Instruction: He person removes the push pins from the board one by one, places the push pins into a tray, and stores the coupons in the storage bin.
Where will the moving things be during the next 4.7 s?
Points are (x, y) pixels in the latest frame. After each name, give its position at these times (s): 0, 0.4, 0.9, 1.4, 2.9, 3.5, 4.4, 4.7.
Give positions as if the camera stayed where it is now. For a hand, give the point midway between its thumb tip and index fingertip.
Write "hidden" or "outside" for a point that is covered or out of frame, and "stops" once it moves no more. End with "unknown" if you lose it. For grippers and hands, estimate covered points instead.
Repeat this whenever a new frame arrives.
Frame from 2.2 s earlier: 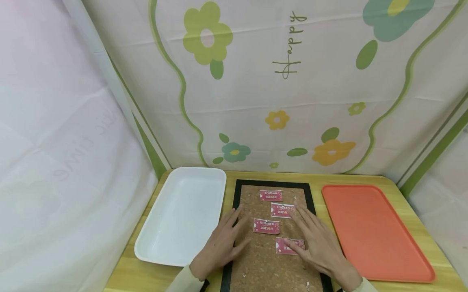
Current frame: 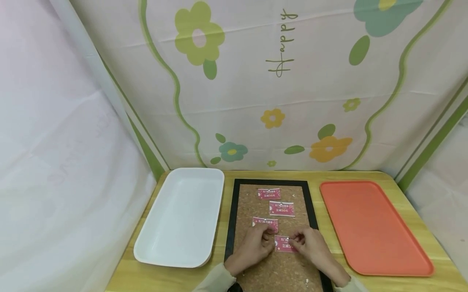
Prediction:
left hand: (276, 240) (279, 241) (280, 244) (282, 245) (284, 247) (283, 241) stops

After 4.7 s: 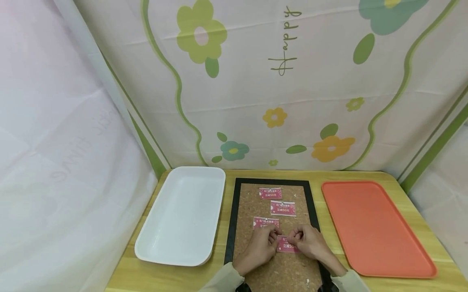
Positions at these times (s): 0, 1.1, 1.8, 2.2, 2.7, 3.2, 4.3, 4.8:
pink coupon: (288, 244) (275, 239) (240, 212) (227, 201) (215, 193) (201, 186) (193, 193) (190, 193)
small metal push pin: (287, 237) (290, 231) (312, 220) (321, 218) (336, 217) (351, 219) (362, 226) (365, 228)
left hand: (282, 241) (268, 236) (230, 211) (217, 201) (204, 192) (191, 188) (182, 197) (179, 198)
right hand: (291, 243) (292, 234) (312, 223) (322, 219) (338, 218) (352, 220) (363, 228) (366, 230)

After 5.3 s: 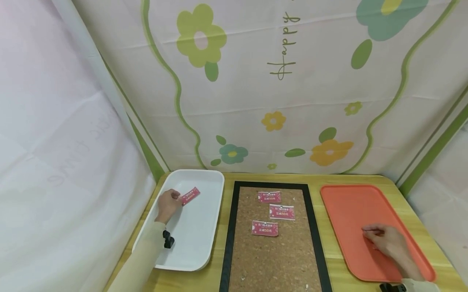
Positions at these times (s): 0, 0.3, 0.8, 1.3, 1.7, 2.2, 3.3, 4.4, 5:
left hand: (178, 200) (178, 199) (179, 194) (195, 190) (209, 193) (223, 195) (248, 210) (258, 224) (260, 228)
right hand: (366, 233) (369, 230) (370, 219) (357, 213) (341, 213) (318, 209) (295, 217) (278, 221) (271, 226)

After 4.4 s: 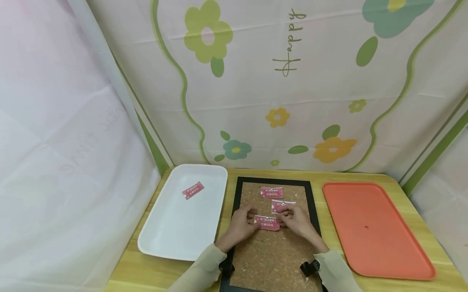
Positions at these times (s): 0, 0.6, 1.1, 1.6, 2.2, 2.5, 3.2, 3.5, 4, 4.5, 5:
right hand: (279, 216) (273, 221) (272, 221) (271, 221) (270, 220) (269, 220) (269, 221) (269, 220) stops

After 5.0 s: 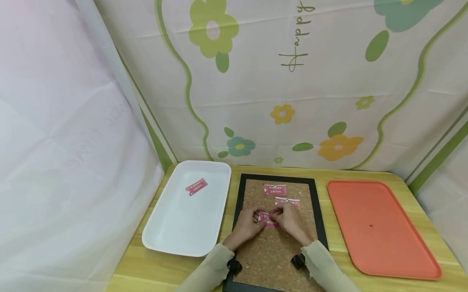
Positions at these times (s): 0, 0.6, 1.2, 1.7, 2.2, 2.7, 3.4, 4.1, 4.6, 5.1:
pink coupon: (268, 220) (271, 221) (271, 223) (275, 221) (273, 208) (265, 199) (245, 187) (219, 181) (213, 184) (209, 188)
small metal push pin: (269, 213) (269, 213) (270, 213) (277, 211) (288, 209) (301, 206) (319, 209) (340, 213) (350, 216) (357, 220)
left hand: (266, 219) (264, 217) (266, 220) (265, 216) (261, 205) (251, 197) (231, 187) (205, 183) (200, 185) (196, 190)
right hand: (270, 216) (271, 217) (273, 216) (279, 214) (290, 210) (303, 208) (321, 210) (342, 214) (352, 219) (359, 222)

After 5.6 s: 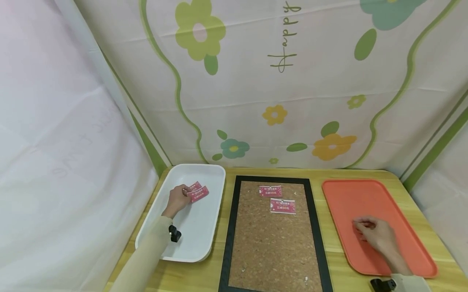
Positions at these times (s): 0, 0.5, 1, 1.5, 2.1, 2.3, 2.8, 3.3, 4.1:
left hand: (188, 196) (189, 197) (189, 195) (197, 188) (214, 187) (219, 187) (230, 188) (244, 191) (255, 200)
right hand: (357, 223) (358, 224) (359, 222) (356, 216) (339, 208) (334, 207) (324, 204) (310, 203) (295, 205)

